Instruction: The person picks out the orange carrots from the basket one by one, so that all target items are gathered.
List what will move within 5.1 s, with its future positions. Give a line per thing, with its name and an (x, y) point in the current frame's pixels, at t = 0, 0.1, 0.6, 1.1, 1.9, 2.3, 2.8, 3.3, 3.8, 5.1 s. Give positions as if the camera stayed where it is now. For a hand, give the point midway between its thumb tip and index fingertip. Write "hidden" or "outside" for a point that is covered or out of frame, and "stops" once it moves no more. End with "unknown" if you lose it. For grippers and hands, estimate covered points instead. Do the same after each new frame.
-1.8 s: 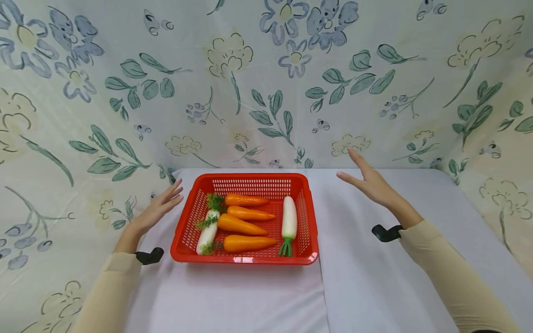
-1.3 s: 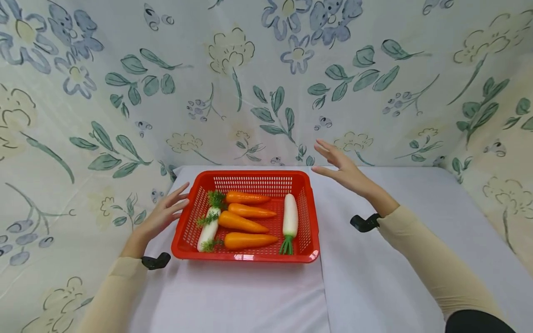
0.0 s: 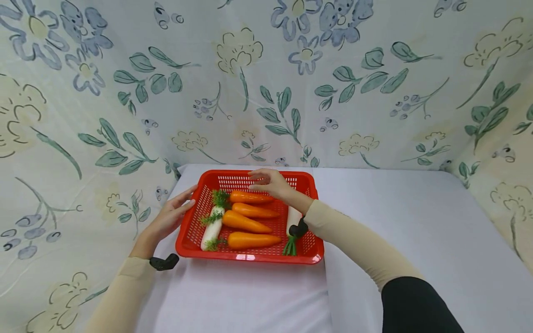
orange carrot: (250, 198) (250, 198) (250, 198) (248, 198) (248, 196) (254, 185) (271, 168) (304, 162) (338, 166) (354, 192)
right hand: (253, 181) (252, 183) (249, 191) (249, 196) (250, 194) (257, 185) (276, 168) (310, 161) (342, 166) (358, 190)

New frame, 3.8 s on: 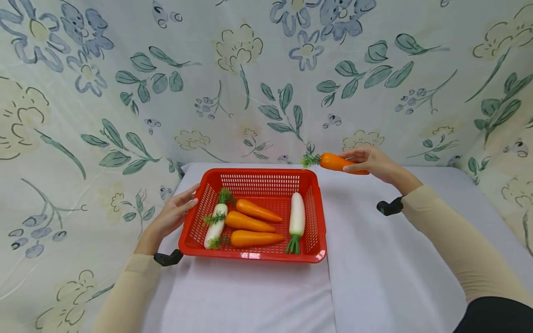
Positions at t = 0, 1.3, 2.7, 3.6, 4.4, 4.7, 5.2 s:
orange carrot: (341, 164) (358, 189) stops
right hand: (345, 163) (362, 188) (349, 156) (297, 161) (258, 187) (254, 194) (250, 203)

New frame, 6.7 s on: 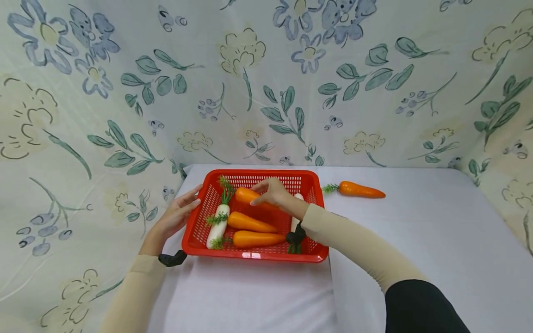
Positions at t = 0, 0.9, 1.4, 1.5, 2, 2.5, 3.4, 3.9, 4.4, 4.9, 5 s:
orange carrot: (255, 199) (306, 178) (340, 182) (344, 183) (359, 192) (360, 201) stops
right hand: (255, 198) (305, 178) (340, 180) (346, 182) (360, 192) (361, 202) (360, 206) (364, 200) (355, 174) (324, 160) (314, 160)

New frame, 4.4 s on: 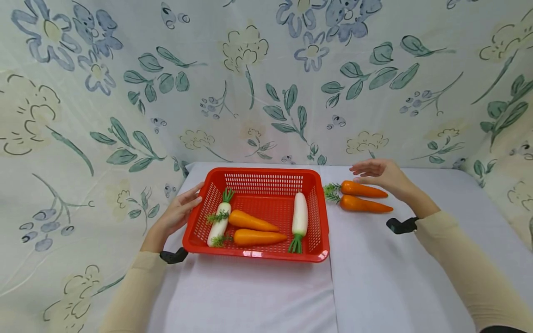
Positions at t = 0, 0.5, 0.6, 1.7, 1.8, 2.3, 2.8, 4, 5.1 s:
orange carrot: (251, 222) (251, 222) (251, 222) (251, 222) (251, 222) (250, 222) (250, 221) (269, 197) (357, 201)
right hand: (357, 174) (326, 159) (316, 160) (250, 196) (248, 199) (244, 214) (246, 218) (264, 194) (354, 197)

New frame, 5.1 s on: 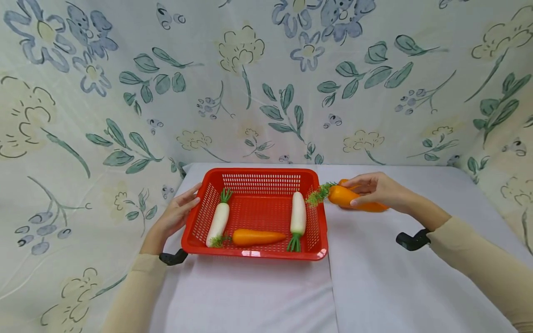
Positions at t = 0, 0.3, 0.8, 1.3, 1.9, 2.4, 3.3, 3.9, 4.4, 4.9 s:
orange carrot: (354, 199) (364, 207) (365, 217) (362, 219) (361, 221) (363, 216) stops
right hand: (351, 195) (363, 204) (360, 213) (356, 216) (357, 217) (359, 190) (272, 184) (245, 212) (250, 226) (252, 235)

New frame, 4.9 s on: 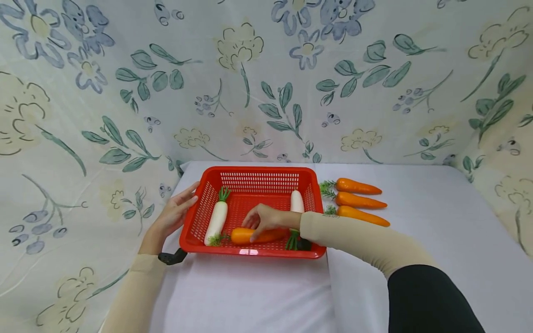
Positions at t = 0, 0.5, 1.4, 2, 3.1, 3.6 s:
orange carrot: (256, 236) (254, 234) (255, 213) (279, 206) (361, 216) (370, 229)
right hand: (251, 234) (248, 233) (249, 213) (274, 205) (358, 213) (368, 226)

